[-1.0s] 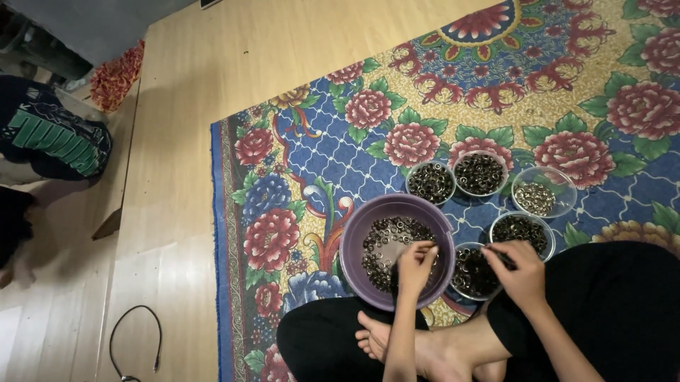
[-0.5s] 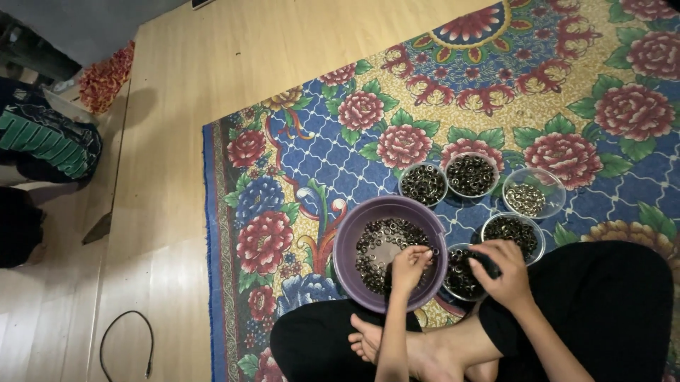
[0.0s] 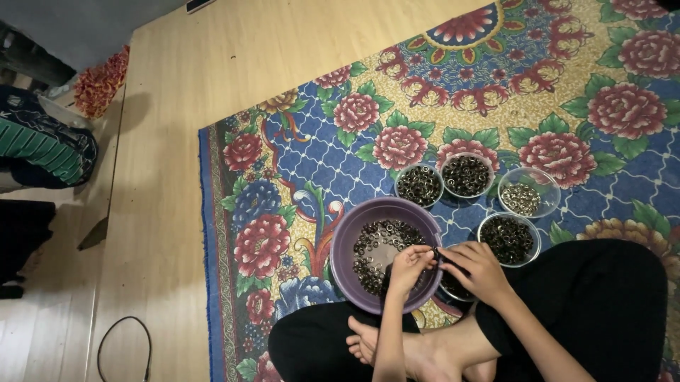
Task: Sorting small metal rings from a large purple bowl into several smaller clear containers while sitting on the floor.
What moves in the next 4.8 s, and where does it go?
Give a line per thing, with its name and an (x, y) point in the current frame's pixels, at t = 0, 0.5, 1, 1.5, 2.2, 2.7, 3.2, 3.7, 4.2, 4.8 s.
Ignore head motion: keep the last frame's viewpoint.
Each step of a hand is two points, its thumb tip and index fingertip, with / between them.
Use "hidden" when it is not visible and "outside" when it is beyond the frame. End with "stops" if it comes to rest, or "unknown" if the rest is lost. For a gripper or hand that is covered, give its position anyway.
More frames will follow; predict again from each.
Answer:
small dark metal ring: (437, 253) (442, 252) (440, 256) (503, 228) hidden hidden hidden hidden hidden hidden
small dark metal ring: hidden hidden hidden (437, 256) (444, 259) (506, 228) hidden hidden hidden hidden
small dark metal ring: hidden hidden hidden hidden hidden (411, 254) (422, 252) (422, 250) (472, 233) hidden
left hand: (433, 253)/(431, 248) (428, 251)/(426, 248) (435, 253)/(436, 249) (435, 257)/(437, 255) (444, 260)/(442, 258) (420, 260)/(413, 249) (420, 252)/(420, 249) (419, 249)/(420, 246) stops
right hand: (442, 265)/(439, 251) (448, 256)/(444, 252) (447, 258)/(444, 251) (499, 234)/(509, 226) (446, 265)/(449, 258) (502, 234)/(513, 230) (462, 250)/(464, 239) (428, 258)/(426, 251) (473, 237)/(472, 233) (428, 265)/(429, 258)

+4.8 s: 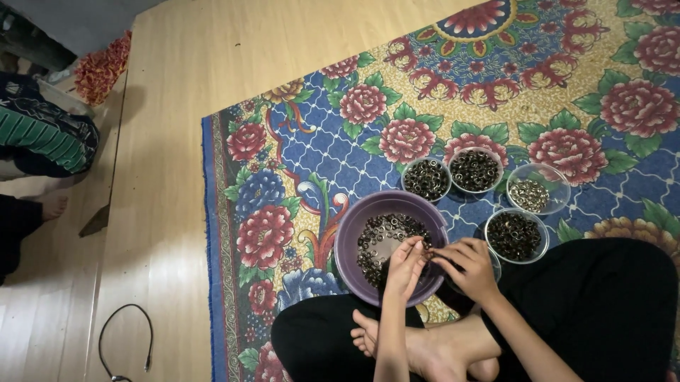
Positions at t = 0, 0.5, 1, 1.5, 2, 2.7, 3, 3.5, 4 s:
small dark metal ring: (427, 250) (516, 227) hidden hidden hidden hidden hidden hidden hidden
small dark metal ring: hidden (422, 242) (438, 248) (434, 246) (436, 246) (454, 243) (516, 225) hidden hidden
left hand: (419, 244)/(422, 239) (420, 244)/(422, 239) (432, 248)/(434, 242) (429, 245)/(432, 241) (427, 245)/(429, 241) (427, 245)/(427, 241) (432, 265)/(423, 252) (421, 248)/(418, 244) (427, 248)/(427, 245)
right hand: (434, 260)/(435, 252) (511, 229)/(523, 226) (439, 255)/(443, 247) (440, 252)/(438, 246) (441, 251)/(440, 246) (456, 243)/(454, 240) (509, 232)/(522, 224) (442, 250)/(440, 242) (439, 250)/(439, 247)

